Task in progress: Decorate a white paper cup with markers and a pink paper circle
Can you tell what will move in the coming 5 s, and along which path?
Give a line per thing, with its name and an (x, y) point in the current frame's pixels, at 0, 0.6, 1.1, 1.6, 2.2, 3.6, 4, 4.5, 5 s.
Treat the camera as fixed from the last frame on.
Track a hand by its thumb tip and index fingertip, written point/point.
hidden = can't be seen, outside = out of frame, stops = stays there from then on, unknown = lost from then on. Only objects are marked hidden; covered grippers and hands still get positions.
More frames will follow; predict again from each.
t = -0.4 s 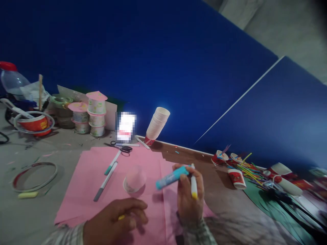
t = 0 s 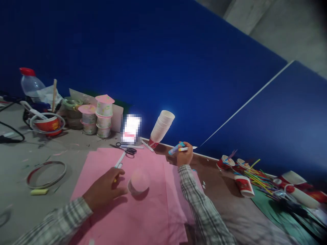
blue glue stick cap: (180, 145) (172, 142) stops
white marker with yellow end: (187, 148) (181, 147) (173, 182) (161, 189) (184, 192) (155, 207) (155, 206) (155, 206) (158, 208)
yellow marker cap: (115, 180) hidden hidden hidden (126, 192) hidden hidden hidden hidden
white paper cup with pink paper top: (139, 182) (139, 178) (141, 181) (145, 180) (139, 182) (145, 176) stops
left hand: (126, 191)/(125, 174) (137, 193)/(135, 175) (139, 199)/(137, 176) (145, 193)/(140, 176) (137, 191)/(137, 176) (140, 193)/(139, 183) stops
right hand: (181, 144)/(182, 142) (182, 143)/(180, 139) (168, 177)/(167, 173) (151, 188)/(153, 181) (189, 194)/(174, 181) (150, 207)/(145, 197) (150, 205)/(145, 194) (150, 204)/(146, 196) (155, 213)/(147, 199)

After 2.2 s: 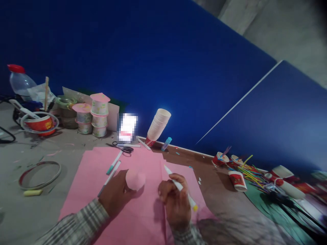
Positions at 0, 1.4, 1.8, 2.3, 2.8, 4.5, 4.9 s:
white marker with yellow end: (180, 188) (152, 203) (152, 202) (152, 203) stops
left hand: (135, 189)/(135, 175) (138, 190)/(137, 181) stops
right hand: (185, 190)/(171, 177) (148, 203)/(142, 194) (148, 201)/(142, 192) (148, 201)/(143, 193) (152, 208)/(145, 196) (149, 199)/(144, 192) (151, 203)/(144, 195)

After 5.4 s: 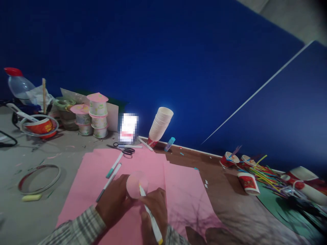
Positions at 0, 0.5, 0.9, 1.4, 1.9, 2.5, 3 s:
white marker with yellow end: (150, 214) (150, 216) (150, 218) (154, 215) (154, 218) (154, 222) (154, 219)

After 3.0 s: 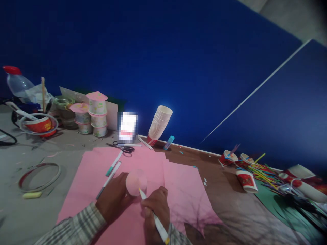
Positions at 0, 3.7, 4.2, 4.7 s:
white marker with yellow end: (153, 215) (157, 208) (150, 209) (147, 215)
right hand: (148, 208)/(143, 207) (154, 207)/(149, 196) (144, 205)/(143, 198) (140, 210)/(138, 204)

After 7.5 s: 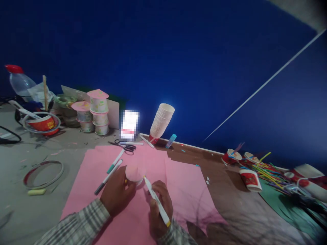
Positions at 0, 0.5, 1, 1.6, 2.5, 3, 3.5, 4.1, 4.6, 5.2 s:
white marker with yellow end: (156, 201) (154, 197) (152, 198) (152, 196) (152, 198) (155, 201) (151, 194) (149, 200) stops
right hand: (152, 199)/(152, 189) (148, 195)/(148, 188) (147, 197)/(147, 187) (147, 195)/(147, 186) (148, 196)/(146, 189) (151, 197)/(149, 191) (146, 193)/(144, 186) (143, 198)/(142, 190) stops

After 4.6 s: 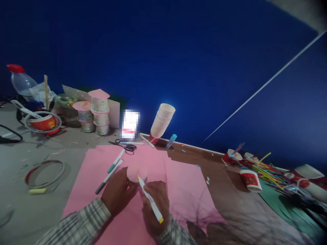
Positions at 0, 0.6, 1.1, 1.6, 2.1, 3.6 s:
right hand: (144, 198)/(144, 190) (145, 198)/(144, 190) (149, 193)/(147, 185) (149, 193)/(147, 185) (149, 194)/(147, 187) (146, 199)/(144, 193)

